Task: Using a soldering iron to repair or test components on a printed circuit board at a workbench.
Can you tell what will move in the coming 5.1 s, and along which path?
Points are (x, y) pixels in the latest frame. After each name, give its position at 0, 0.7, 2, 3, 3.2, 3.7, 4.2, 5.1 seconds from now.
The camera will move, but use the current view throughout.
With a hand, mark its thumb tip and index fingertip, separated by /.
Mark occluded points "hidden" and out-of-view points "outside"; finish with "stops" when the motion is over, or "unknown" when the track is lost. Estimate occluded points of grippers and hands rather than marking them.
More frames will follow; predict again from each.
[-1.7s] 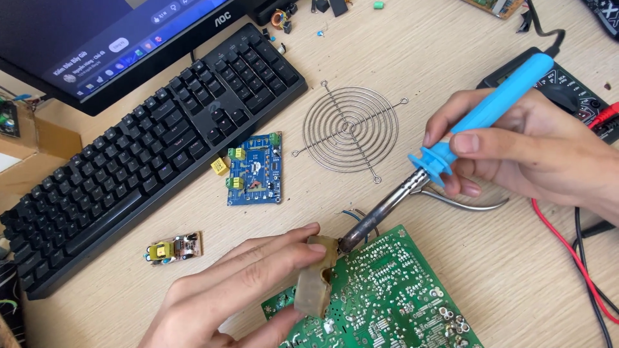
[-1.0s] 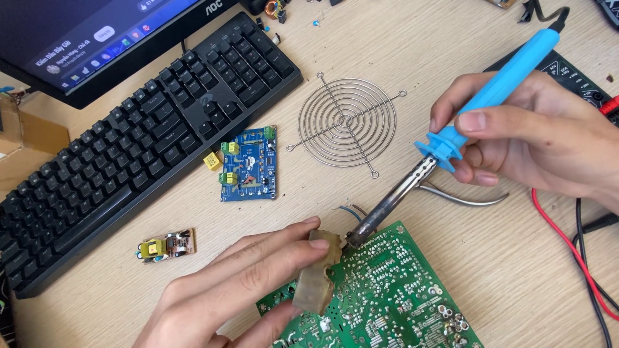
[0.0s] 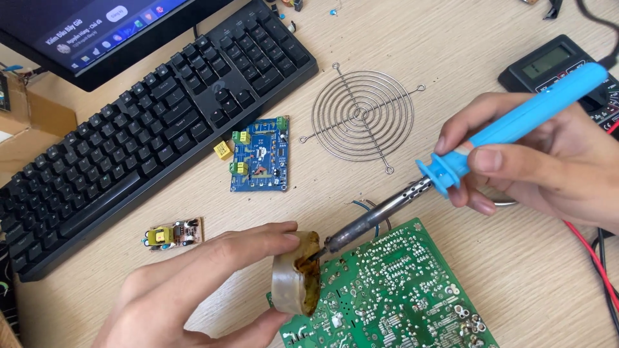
blue soldering iron: (451, 166) (451, 163) (451, 157) (452, 155) (449, 161) (473, 140) (523, 67) (551, 63)
round flux tin: (296, 273) (307, 278) (306, 276) (303, 273) (296, 272) (285, 261) (281, 205) (334, 30)
left hand: (295, 315)/(297, 239) (292, 309)/(316, 256) (294, 302)/(319, 250) (287, 303)/(307, 238) (288, 301)/(306, 235) (278, 305)/(277, 223) (283, 247)/(259, 175) (293, 234)/(296, 257)
right hand: (476, 160)/(443, 150) (471, 151)/(442, 146) (471, 138)/(441, 142) (471, 136)/(441, 141) (469, 138)/(440, 145) (502, 113)/(464, 121) (575, 23)/(538, 39) (597, 5)/(558, 30)

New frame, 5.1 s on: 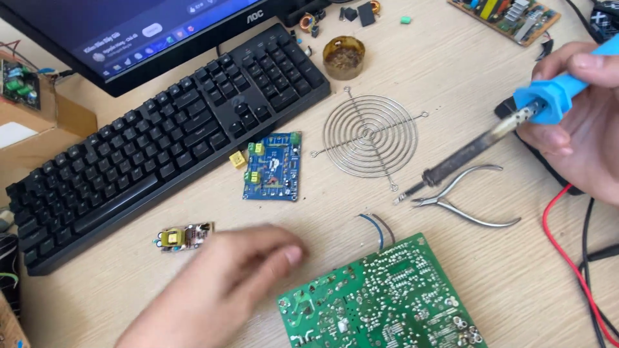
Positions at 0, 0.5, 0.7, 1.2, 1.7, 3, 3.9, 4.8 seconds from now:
blue soldering iron: (537, 106) (482, 173) (482, 180) (479, 188) (477, 184) (469, 186) stops
large green circuit board: (382, 302) (370, 295) (369, 295) (379, 296) (377, 295) (378, 295) (380, 298) (381, 303)
left hand: (301, 246)/(301, 268) (323, 274)/(332, 286) (321, 285)/(334, 295) (329, 296)/(339, 303) (326, 296)/(339, 301) (329, 297)/(340, 302) (320, 309)/(341, 310) (329, 309)/(335, 318)
right hand: (575, 62)/(543, 79) (503, 140)/(477, 154) (504, 145)/(478, 160) (499, 156)/(474, 169) (494, 151)/(471, 167) (485, 155)/(464, 169) stops

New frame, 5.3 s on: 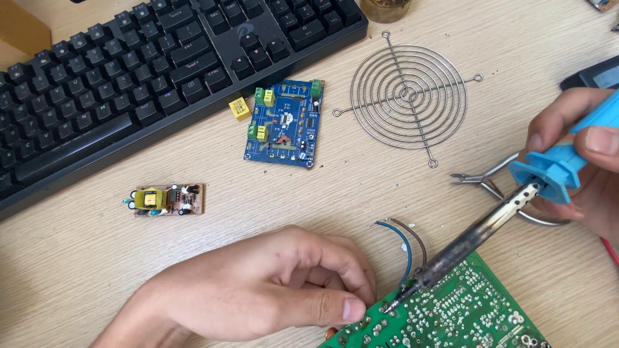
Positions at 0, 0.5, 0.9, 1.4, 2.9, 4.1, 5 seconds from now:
blue soldering iron: (542, 176) (541, 177) (545, 183) (551, 186) (544, 182) (538, 185) (535, 187)
large green circuit board: (450, 312) (450, 312) (469, 310) (476, 311) (473, 315) stops
left hand: (363, 311)/(365, 322) (371, 307)/(364, 321) (383, 325)/(381, 331) (386, 329)/(383, 333) (381, 322)/(386, 332) stops
right hand: (576, 139)/(536, 152) (574, 138)/(535, 154) (577, 145)/(533, 161) (587, 145)/(540, 161) (579, 143)/(529, 155) (577, 146)/(527, 161) (569, 149)/(521, 163)

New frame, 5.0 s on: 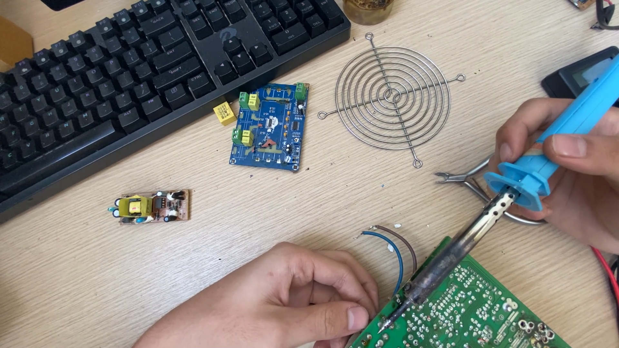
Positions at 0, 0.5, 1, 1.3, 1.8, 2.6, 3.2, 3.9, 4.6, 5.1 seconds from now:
blue soldering iron: (518, 182) (528, 171) (522, 178) (518, 182) (519, 181) (520, 178) (518, 180) (519, 179) (527, 173) (519, 180)
right hand: (549, 144)/(504, 158) (561, 131)/(516, 145) (556, 140)/(512, 154) (553, 145)/(510, 158) (556, 141)/(511, 156) (549, 140)/(508, 156) (549, 139)/(507, 157) (551, 138)/(509, 156) (560, 130)/(516, 146) (553, 139)/(509, 156)

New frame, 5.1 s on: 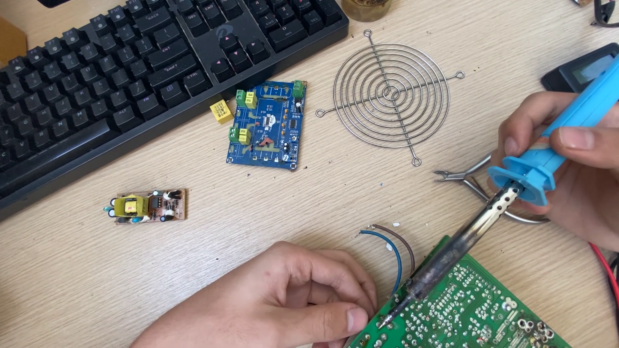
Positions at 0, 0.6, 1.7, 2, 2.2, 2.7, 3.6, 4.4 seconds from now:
blue soldering iron: (521, 178) (519, 176) (514, 173) (510, 175) (516, 176) (527, 174) (557, 10) (413, 21)
large green circuit board: (456, 309) (454, 310) (456, 309) (455, 309) (454, 308) (452, 309) (457, 346) outside
left hand: (365, 324)/(372, 329) (364, 322)/(369, 331) (368, 318)/(371, 330) (370, 322)/(367, 335) (371, 321)/(366, 336) (369, 321)/(364, 332) (361, 326)/(353, 335) (354, 323)/(349, 330)
right hand: (556, 137)/(510, 154) (551, 146)/(508, 152) (539, 138)/(499, 151) (532, 142)/(495, 155) (544, 141)/(503, 153) (556, 137)/(512, 149) outside/(589, 1) (517, 52)/(510, 61)

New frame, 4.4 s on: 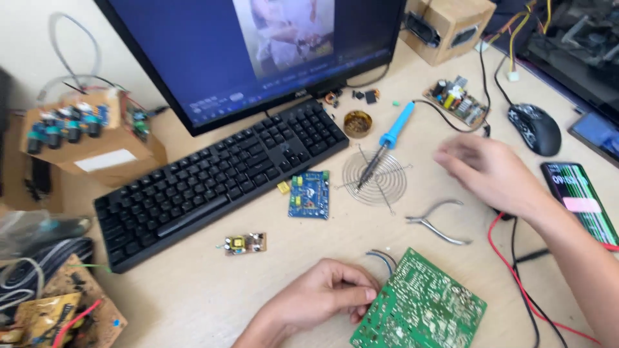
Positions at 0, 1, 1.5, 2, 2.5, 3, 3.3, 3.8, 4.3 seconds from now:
large green circuit board: (422, 307) (424, 298) (424, 295) (427, 297) (417, 299) (423, 296) (430, 298) (436, 293) (396, 288)
left hand: (377, 298)/(375, 306) (378, 298)/(380, 303) (377, 294)/(373, 301) (380, 294)/(378, 299) (379, 296)/(377, 302) (383, 291)/(379, 300) (387, 292)/(380, 300) (386, 298)/(378, 306) (351, 284)/(347, 292)

